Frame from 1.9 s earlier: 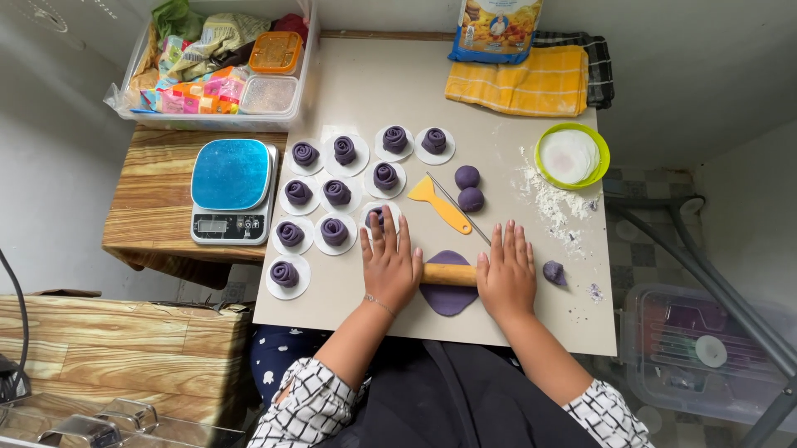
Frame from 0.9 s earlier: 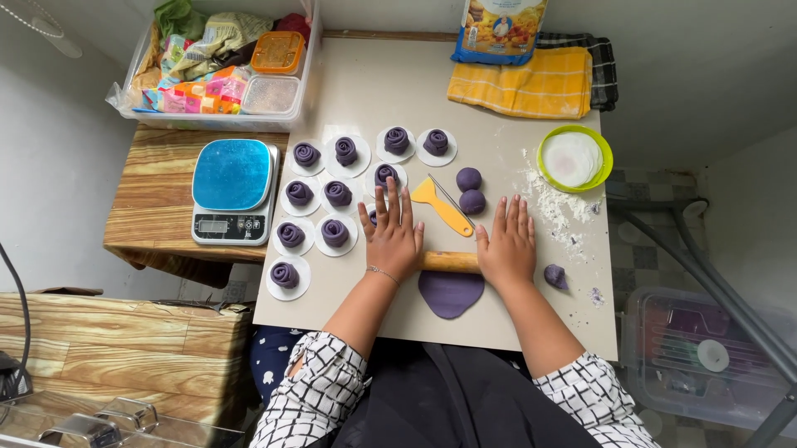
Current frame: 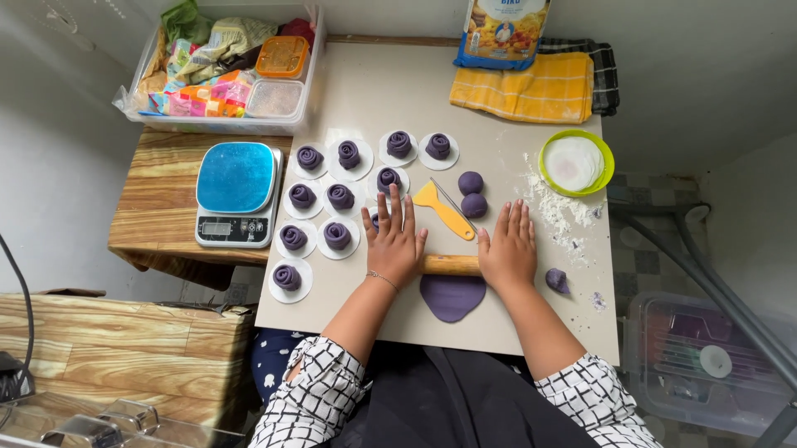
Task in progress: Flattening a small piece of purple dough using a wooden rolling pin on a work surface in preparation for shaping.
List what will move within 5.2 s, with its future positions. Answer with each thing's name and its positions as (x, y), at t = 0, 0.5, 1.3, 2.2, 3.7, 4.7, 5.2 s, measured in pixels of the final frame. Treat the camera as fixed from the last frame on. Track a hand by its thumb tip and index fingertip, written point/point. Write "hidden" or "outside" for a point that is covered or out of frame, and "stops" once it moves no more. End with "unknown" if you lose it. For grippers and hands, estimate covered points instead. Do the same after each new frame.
wooden rolling pin: (452, 265) (452, 269) (452, 278) (452, 291) (448, 296) (447, 301) (448, 284)
left hand: (426, 230)/(409, 197) (428, 236)/(412, 202) (427, 254)/(412, 223) (423, 285)/(412, 254) (421, 274)/(408, 242) (421, 289)/(409, 255) (423, 254)/(411, 220)
right hand: (481, 231)/(507, 207) (480, 238)/(506, 212) (485, 258)/(503, 233) (484, 290)/(501, 262) (482, 277)/(498, 249) (477, 292)/(491, 262) (478, 257)/(498, 230)

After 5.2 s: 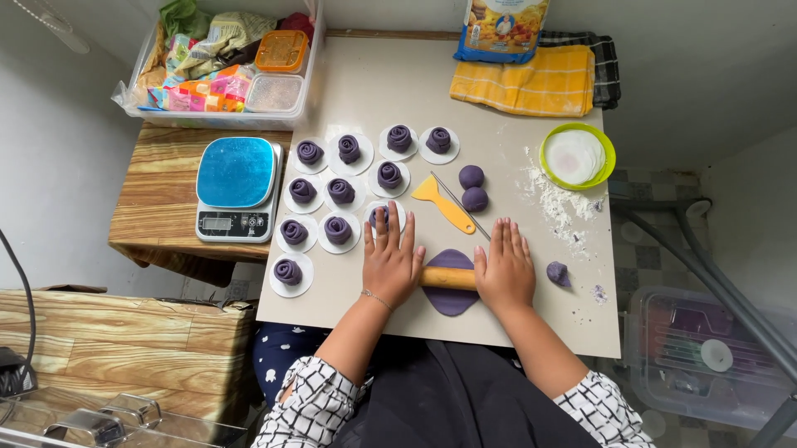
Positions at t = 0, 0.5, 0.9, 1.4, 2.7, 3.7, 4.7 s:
wooden rolling pin: (448, 277) (448, 283) (445, 297) (447, 279) (448, 289) (445, 298) (448, 283)
left hand: (423, 247)/(411, 214) (422, 259)/(410, 226) (420, 292)/(406, 258) (421, 254)/(406, 225) (425, 256)/(415, 225) (422, 280)/(415, 250) (422, 246)/(412, 216)
right hand: (478, 251)/(498, 224) (477, 262)/(495, 236) (476, 296)/(488, 266) (479, 257)/(493, 230) (476, 258)/(493, 230) (470, 281)/(487, 251) (473, 246)/(493, 222)

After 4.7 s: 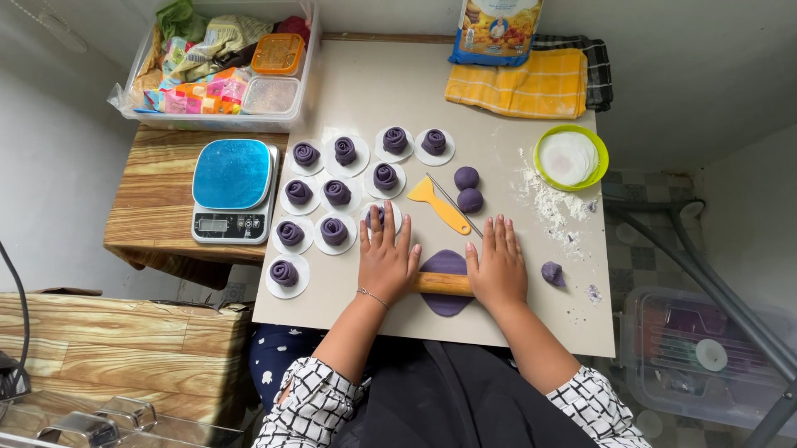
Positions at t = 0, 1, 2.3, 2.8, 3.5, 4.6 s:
wooden rolling pin: (445, 284) (440, 300) (440, 307) (442, 278) (444, 297) (445, 279)
left hand: (418, 246)/(409, 217) (417, 287)/(409, 257) (417, 301)/(407, 268) (417, 240)/(405, 211) (415, 284)/(407, 254) (415, 255)/(403, 227)
right hand: (469, 247)/(489, 222) (465, 290)/(479, 260) (465, 305)/(476, 273) (468, 240)/(487, 213) (472, 283)/(475, 259) (478, 244)/(490, 219)

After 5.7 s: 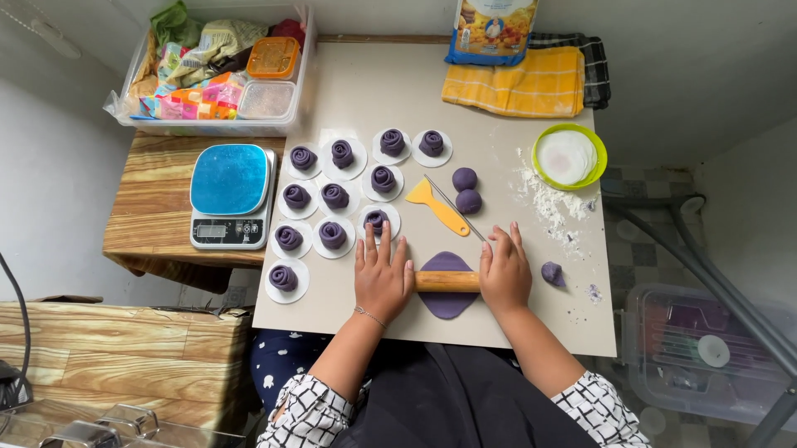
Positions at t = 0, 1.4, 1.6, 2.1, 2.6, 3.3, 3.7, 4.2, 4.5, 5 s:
wooden rolling pin: (448, 281) (442, 268) (442, 282) (442, 276) (441, 267) (442, 272) (442, 256) (441, 267) (443, 280) (448, 285)
left hand: (409, 262)/(403, 240) (411, 239)/(397, 206) (411, 266)/(402, 236) (410, 255)/(401, 222) (411, 238)/(399, 207) (413, 250)/(394, 217) (411, 220)/(393, 188) (413, 242)/(397, 211) (416, 270)/(399, 239) (415, 286)/(408, 263)
right hand: (485, 245)/(490, 242) (469, 234)/(486, 204) (469, 265)/(480, 235) (470, 253)/(483, 226) (467, 236)/(485, 206) (473, 249)/(483, 220) (471, 213)/(485, 185) (465, 231)/(484, 201) (470, 262)/(482, 231) (500, 263)/(498, 272)

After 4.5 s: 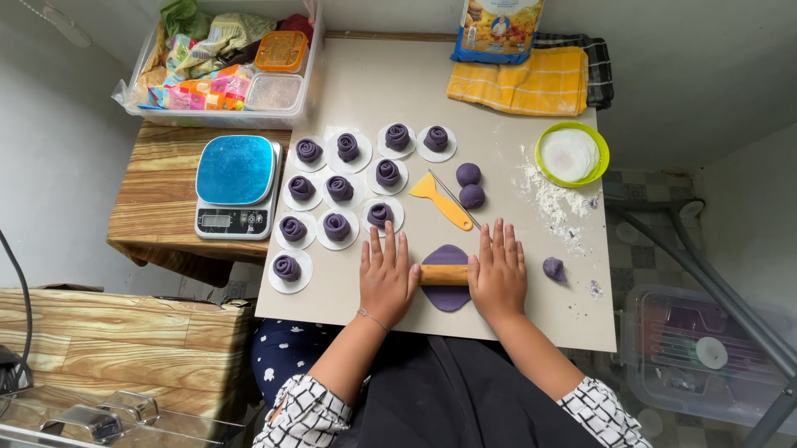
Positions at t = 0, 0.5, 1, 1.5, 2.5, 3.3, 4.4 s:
left hand: (419, 265)/(402, 234) (417, 280)/(411, 257) (414, 273)/(408, 251) (412, 254)/(404, 228) (416, 264)/(405, 234) (420, 249)/(411, 220) (411, 225)/(395, 195)
right hand: (472, 258)/(484, 228) (503, 259)/(499, 268) (476, 262)/(489, 268) (473, 241)/(486, 230) (491, 251)/(490, 259) (470, 244)/(487, 259) (473, 212)/(495, 187)

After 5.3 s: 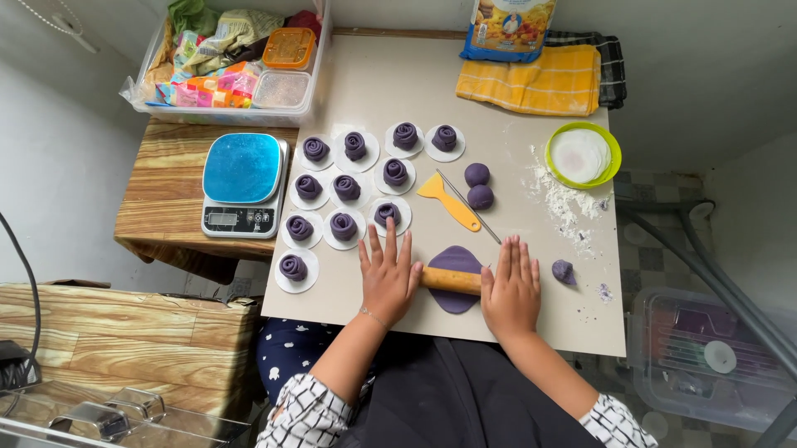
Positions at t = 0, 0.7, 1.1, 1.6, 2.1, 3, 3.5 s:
wooden rolling pin: (452, 281) (454, 256) (454, 277) (453, 261) (452, 252) (453, 264) (451, 249)
left hand: (421, 263)/(409, 231) (426, 219)/(413, 187) (426, 265)/(414, 234) (425, 232)/(406, 203) (424, 214)/(407, 183) (425, 244)/(406, 212) (420, 213)/(401, 182)
right hand: (484, 271)/(505, 242) (487, 210)/(514, 184) (484, 261)/(506, 231) (486, 227)/(511, 199) (482, 203)/(509, 178) (485, 231)/(509, 202) (480, 196)/(507, 172)

